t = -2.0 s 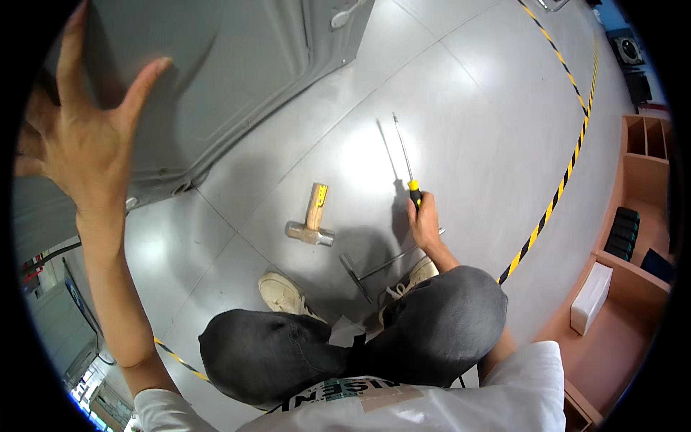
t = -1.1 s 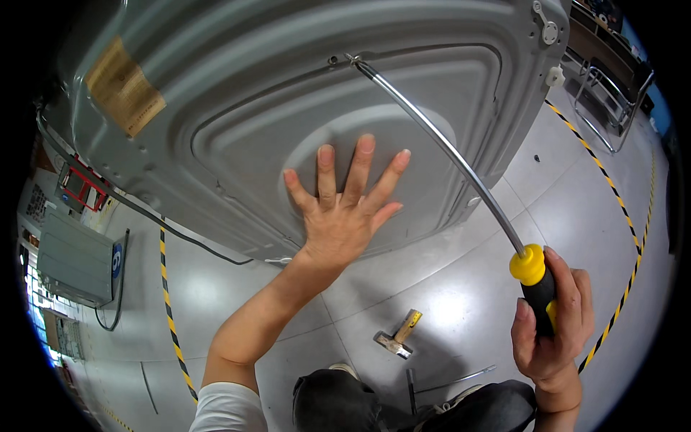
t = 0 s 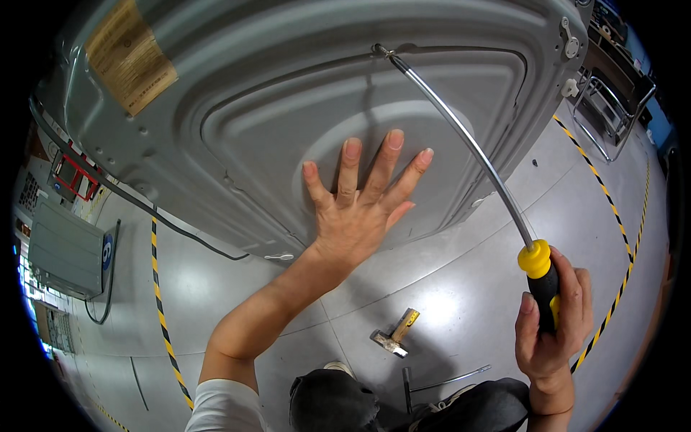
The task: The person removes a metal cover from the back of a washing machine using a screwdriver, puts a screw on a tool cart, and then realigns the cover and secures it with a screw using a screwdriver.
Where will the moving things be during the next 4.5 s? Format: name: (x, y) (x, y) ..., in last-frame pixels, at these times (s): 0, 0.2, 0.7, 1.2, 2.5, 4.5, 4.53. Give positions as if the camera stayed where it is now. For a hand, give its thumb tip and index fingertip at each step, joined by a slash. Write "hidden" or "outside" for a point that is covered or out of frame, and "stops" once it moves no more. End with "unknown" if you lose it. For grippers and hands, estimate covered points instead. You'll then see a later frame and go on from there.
yellow and black screwdriver: (532, 253) (532, 252) (562, 286) (565, 291) (554, 298) (530, 300) (530, 301)
small silver screw: (381, 50) (381, 50) (384, 49) (383, 48) (365, 52) (371, 47) (370, 47)
right hand: (526, 299)/(553, 251) (524, 299)/(553, 250) (552, 360)/(600, 357) (565, 388)/(618, 358) unknown

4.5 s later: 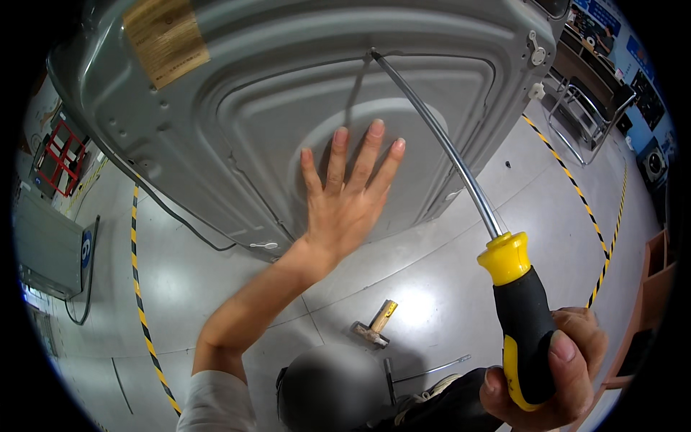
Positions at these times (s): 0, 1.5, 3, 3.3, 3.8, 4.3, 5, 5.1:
yellow and black screwdriver: (502, 248) (505, 240) (514, 236) (483, 245) (505, 307) (486, 340) (483, 312) (493, 301)
small silver screw: hidden hidden hidden hidden hidden (340, 313) (378, 276) (391, 263)
left hand: (380, 188)/(400, 149) (431, 95)/(455, 129) (438, 81)/(461, 124) (410, 84)/(435, 129) (442, 311)/(447, 311) (348, 314)/(343, 309) (381, 276)/(381, 273) (390, 263)/(392, 259)
right hand: (484, 374)/(556, 340) (490, 347)/(568, 305) (467, 373)/(579, 308) (450, 371)/(545, 312) (538, 327)/(540, 312) (511, 343)/(503, 351) (519, 313)/(509, 314) (532, 303)/(519, 300)

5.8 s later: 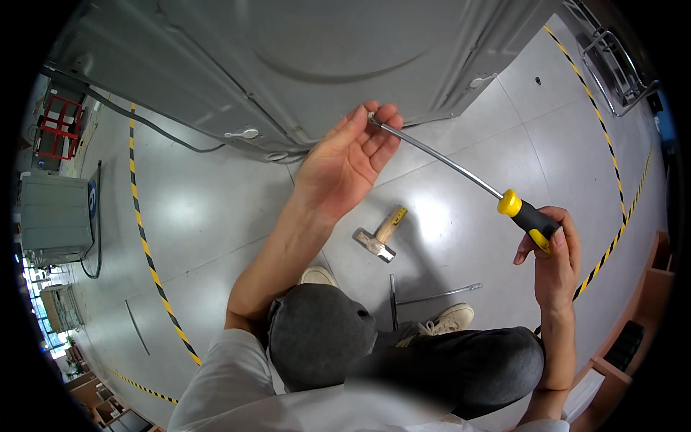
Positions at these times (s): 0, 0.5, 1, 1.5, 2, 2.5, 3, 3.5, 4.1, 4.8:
yellow and black screwdriver: (505, 200) (488, 197) (407, 239) (372, 215) (380, 211) (381, 206) (382, 201) (390, 198) stops
small silver screw: (373, 118) (367, 114) (386, 160) (378, 135) (378, 133) (386, 132) (385, 131) (390, 133) (394, 133) (388, 131)
left hand: (357, 111)/(372, 108) (352, 110)/(367, 104) (374, 157)/(381, 158) (360, 130)/(367, 137) (350, 112)/(351, 125) (347, 108)/(355, 116) (349, 109)/(352, 116) (349, 110)/(358, 118) (371, 138)/(371, 141) (383, 141)/(382, 148)
right hand: (559, 227)/(535, 216) (529, 230)/(515, 214) (415, 267)/(416, 265) (377, 242)/(375, 241) (385, 239)/(384, 238) (386, 234)/(382, 235) (386, 229)/(385, 228) (413, 218)/(391, 219) (412, 220)/(406, 218) (400, 226)/(387, 232)

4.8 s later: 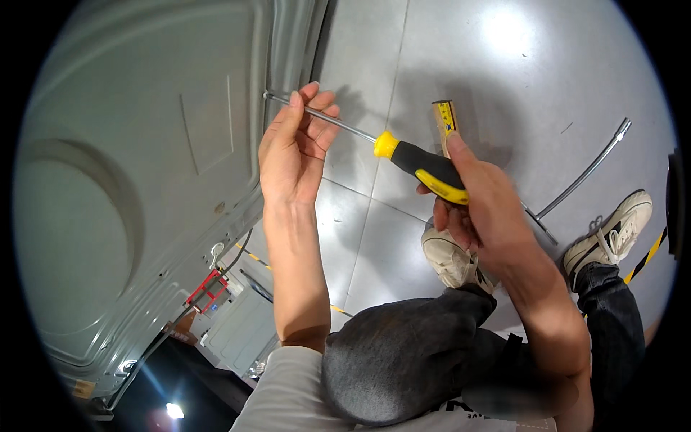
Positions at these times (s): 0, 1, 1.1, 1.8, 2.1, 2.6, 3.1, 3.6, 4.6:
yellow and black screwdriver: (381, 144) (378, 146) (384, 139) (377, 143) (369, 153) (371, 155) (378, 147) (381, 138) (366, 149)
left hand: (297, 92)/(314, 92) (284, 92)/(298, 96) (284, 90)/(299, 92) (287, 93)/(303, 93) (283, 95)/(300, 95) (281, 96)/(301, 97) (284, 94)/(302, 94) (285, 88)/(303, 90) (276, 93)/(296, 98)
right hand: (432, 181)/(431, 190) (435, 154)/(433, 195) (425, 159)/(438, 146) (403, 175)/(410, 183) (395, 168)/(395, 186) (392, 167)/(383, 183) (398, 169)/(400, 157) (393, 161)/(402, 144) (400, 185)/(406, 146)

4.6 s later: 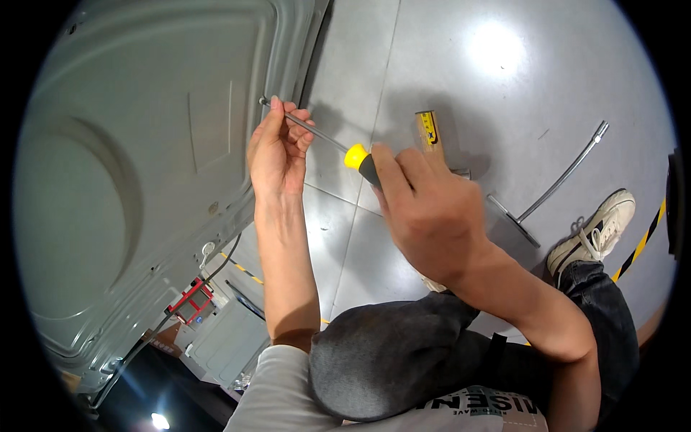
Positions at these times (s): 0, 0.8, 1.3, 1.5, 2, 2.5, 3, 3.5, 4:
yellow and black screwdriver: (353, 154) (358, 145) (551, 79) (576, 102) (571, 99) (513, 119) (483, 148) (482, 113) (382, 212)
wooden-handled hammer: (432, 140) (432, 140) (432, 140) (432, 140) (426, 187) (418, 188) stops
small silver screw: hidden hidden hidden hidden (419, 135) (401, 134) (214, 82) (159, 84) (178, 231)
left hand: (273, 102)/(291, 108) (269, 104)/(299, 105) (373, 131)/(372, 132) (406, 142)/(398, 141) (408, 167)/(383, 168) (407, 130)/(407, 134) (191, 94)/(207, 83) (127, 100)/(162, 70) (165, 242)/(172, 222)
right hand: (383, 186)/(389, 150) (379, 165)/(385, 177) (565, 100)/(546, 99) (585, 121)/(569, 116) (580, 118)/(565, 113) (527, 139)/(515, 128) (513, 183)/(487, 149) (513, 157)/(484, 111) (413, 249)/(394, 208)

